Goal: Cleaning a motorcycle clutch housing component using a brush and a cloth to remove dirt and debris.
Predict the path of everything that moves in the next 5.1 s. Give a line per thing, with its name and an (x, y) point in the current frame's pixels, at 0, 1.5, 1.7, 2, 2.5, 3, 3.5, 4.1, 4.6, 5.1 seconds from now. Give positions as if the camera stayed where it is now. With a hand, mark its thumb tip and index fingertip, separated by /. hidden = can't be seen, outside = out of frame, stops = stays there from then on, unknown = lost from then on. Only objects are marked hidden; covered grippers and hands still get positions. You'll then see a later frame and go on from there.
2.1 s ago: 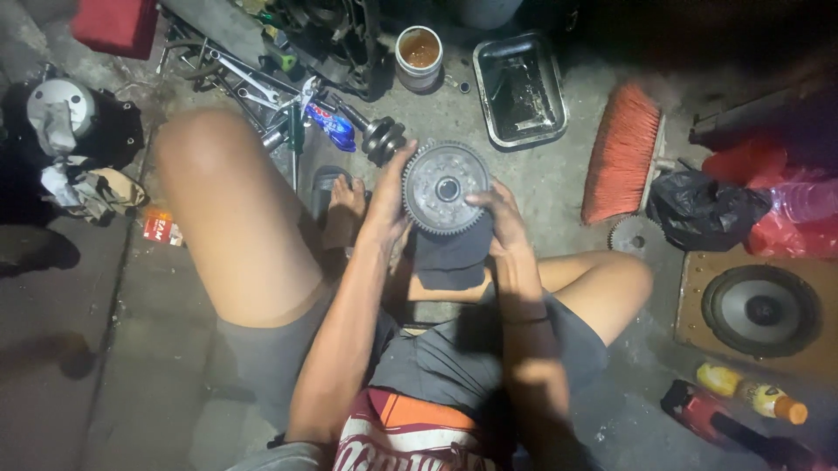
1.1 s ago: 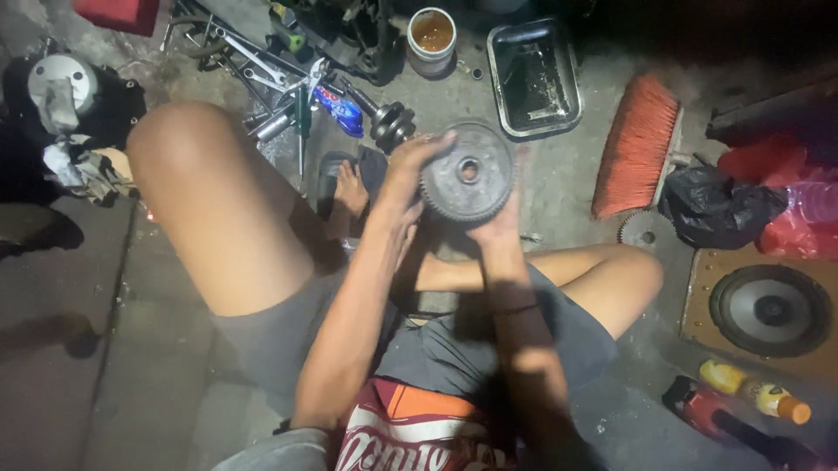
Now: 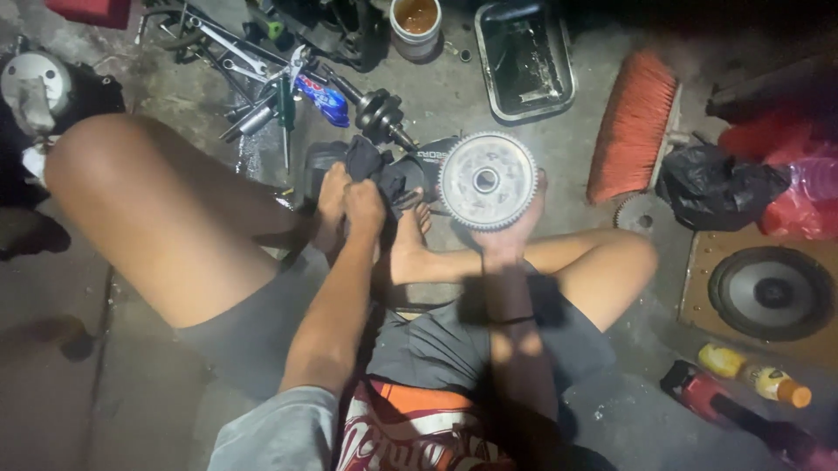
toothed metal clutch housing: (487, 181) (488, 183) (481, 184) (490, 184) (489, 189) (494, 187) (478, 195) (481, 187) (471, 195) (473, 192)
dark gray cloth: (373, 170) (403, 145) (435, 197) (432, 150) (447, 168) (421, 207) (441, 176) (379, 191) (435, 172) (430, 178)
left hand: (369, 202)/(368, 193) (398, 120)/(388, 124) (454, 152)/(444, 149) (467, 182)/(474, 172) (458, 182)/(439, 160) (386, 136)/(389, 143) (452, 152)/(444, 137) (444, 178)/(448, 165) (443, 154)/(437, 145) (434, 174)/(427, 152)
right hand: (535, 172)/(504, 153) (533, 173)/(505, 153) (530, 177)/(496, 156) (538, 177)/(504, 155) (540, 170)/(501, 145) (539, 172)/(502, 148) (528, 177)/(496, 149) (527, 177)/(496, 155) (522, 176)/(487, 149) (521, 178)/(485, 159)

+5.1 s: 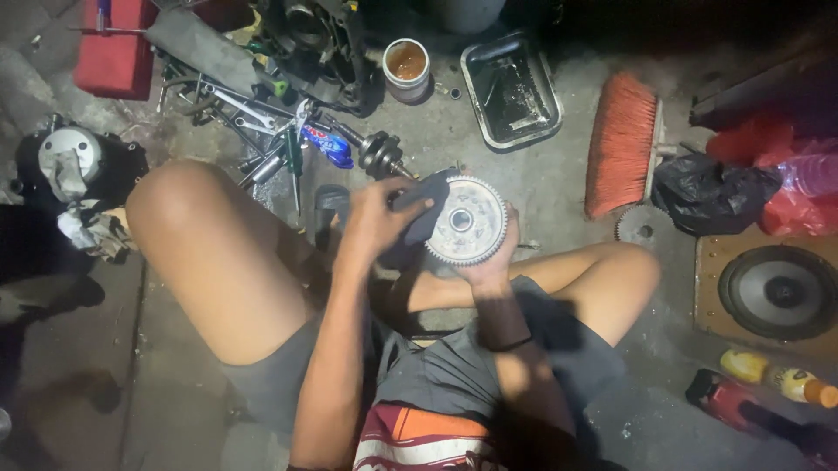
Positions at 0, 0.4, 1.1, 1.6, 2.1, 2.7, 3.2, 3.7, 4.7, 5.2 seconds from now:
toothed metal clutch housing: (465, 220) (468, 221) (456, 229) (452, 231) (459, 224) (477, 208) (469, 215) (481, 211) (463, 216) (453, 221)
left hand: (422, 208)/(414, 188) (428, 204)/(424, 182) (436, 204)/(420, 173) (445, 204)/(428, 186) (425, 205)/(412, 187) (439, 213)/(426, 189) (436, 197)/(423, 181) (446, 216)/(431, 198) (438, 192)/(422, 181) (434, 192)/(421, 180)
right hand: (508, 202)/(473, 188) (511, 201)/(473, 187) (499, 206)/(463, 194) (495, 203)/(456, 183) (502, 204)/(470, 177) (525, 200)/(490, 176) (516, 197)/(482, 181) (525, 200)/(492, 179) (507, 197)/(475, 173) (494, 199)/(468, 184)

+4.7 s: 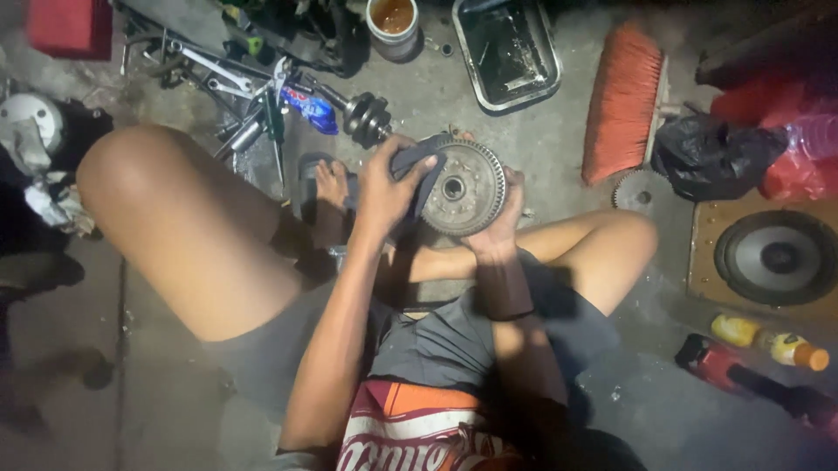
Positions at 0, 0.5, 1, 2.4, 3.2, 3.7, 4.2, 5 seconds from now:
dark gray cloth: (419, 173) (414, 174) (411, 191) (422, 214) (378, 160) (422, 163) stops
left hand: (435, 163)/(417, 151) (430, 163)/(416, 151) (435, 176)/(420, 150) (431, 154)/(424, 154) (406, 147)/(397, 149) (425, 181)/(445, 158) (415, 183)/(441, 162) (418, 168)/(428, 144)
right hand: (508, 167)/(473, 141) (494, 170)/(467, 154) (507, 174)/(468, 159) (518, 172)/(481, 154) (515, 165)/(475, 142) (511, 168)/(479, 149) (496, 166)/(466, 153) (492, 169)/(461, 158)

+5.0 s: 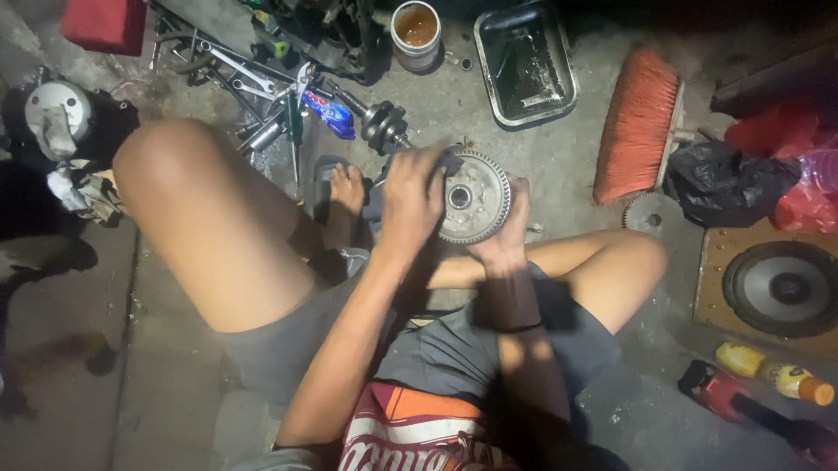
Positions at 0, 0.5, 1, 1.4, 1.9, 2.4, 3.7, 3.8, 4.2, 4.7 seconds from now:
toothed metal clutch housing: (466, 196) (474, 194) (487, 193) (480, 199) (477, 201) (478, 202) (480, 198) (481, 197) (488, 192) (473, 200)
dark gray cloth: (439, 170) (435, 165) (448, 172) (451, 179) (464, 194) (396, 201) (461, 196) (463, 195) (462, 205) (443, 194)
left hand: (439, 172)/(451, 149) (446, 160)/(422, 155) (459, 178)/(460, 162) (462, 191)/(463, 171) (478, 204)/(479, 184) (486, 210)/(486, 186) (479, 199)/(475, 181) (474, 202)/(471, 179) (470, 219)/(469, 192) (458, 198)/(449, 176)
right hand: (510, 178)/(479, 165) (525, 179)/(491, 167) (532, 174)/(486, 159) (528, 171)/(480, 157) (525, 177)/(485, 164) (524, 180)/(485, 163) (528, 177)/(494, 169) (527, 179)/(493, 168) (531, 174)/(499, 165) (516, 171)/(486, 169)

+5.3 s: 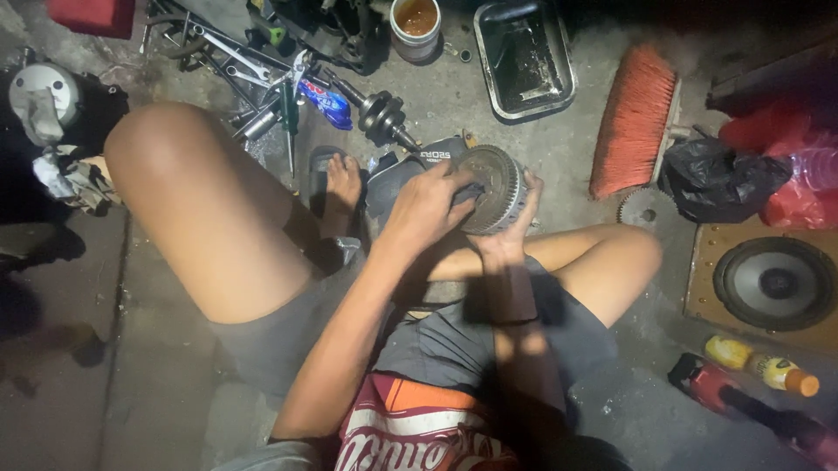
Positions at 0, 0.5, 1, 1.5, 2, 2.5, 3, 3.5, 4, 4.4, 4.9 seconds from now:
toothed metal clutch housing: (486, 190) (492, 186) (477, 194) (497, 182) (493, 184) (490, 183) (504, 180) (507, 177) (500, 180) (518, 182) (521, 178)
dark gray cloth: (462, 195) (455, 191) (442, 177) (474, 207) (477, 206) (476, 201) (496, 208) (497, 207) (504, 206) (512, 210) (467, 208)
left hand: (469, 207)/(470, 181) (462, 207)/(453, 188) (463, 175)/(458, 164) (496, 211)/(499, 199) (502, 202)/(505, 190) (501, 195)/(503, 185) (507, 217)/(510, 206) (494, 229)/(500, 210) (514, 210)/(519, 190) (505, 226)/(515, 209) (472, 201)/(484, 189)
right hand: (531, 173)/(503, 164) (538, 174)/(503, 159) (522, 171)/(488, 156) (542, 174)/(515, 162) (542, 161)/(518, 161) (541, 164)/(517, 163) (561, 167)/(532, 162) (561, 171)/(530, 153) (564, 169)/(540, 184) (565, 177)/(533, 163) (568, 185)/(533, 158)

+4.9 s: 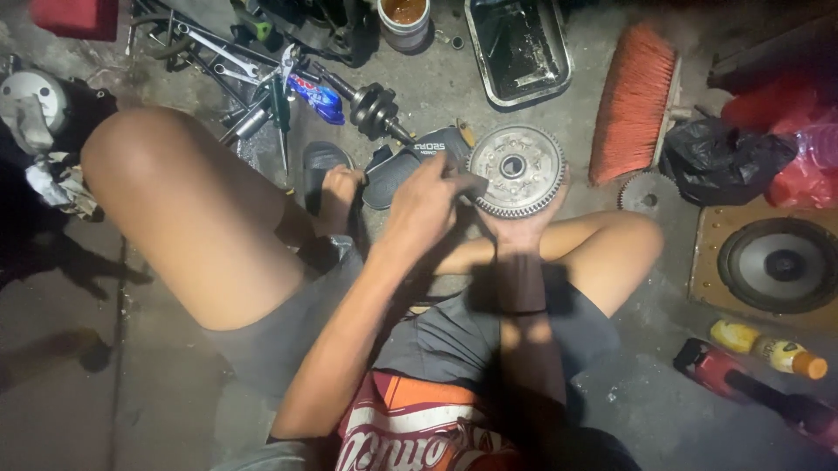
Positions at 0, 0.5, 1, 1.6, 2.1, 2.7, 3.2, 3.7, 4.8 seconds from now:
toothed metal clutch housing: (516, 170) (514, 172) (514, 179) (481, 194) (491, 191) (479, 181) (472, 184) (475, 178) (449, 181)
dark gray cloth: (458, 203) (475, 207) (464, 180) (432, 156) (437, 197) (444, 172) (431, 156) (434, 135) (420, 146)
left hand: (463, 195)/(475, 183) (469, 205)/(486, 200) (456, 181)/(462, 164) (444, 158)/(443, 141) (445, 161)/(440, 154) (453, 162)/(449, 153) (424, 156)/(419, 159) (441, 134)/(438, 128) (457, 146)/(425, 126)
right hand: (563, 175)/(527, 149) (556, 173)/(511, 146) (544, 161)/(495, 136) (528, 175)/(488, 161) (534, 181)/(499, 134) (486, 169)/(494, 133) (519, 152)/(500, 141) (512, 145)/(487, 144) (482, 133)/(455, 140)

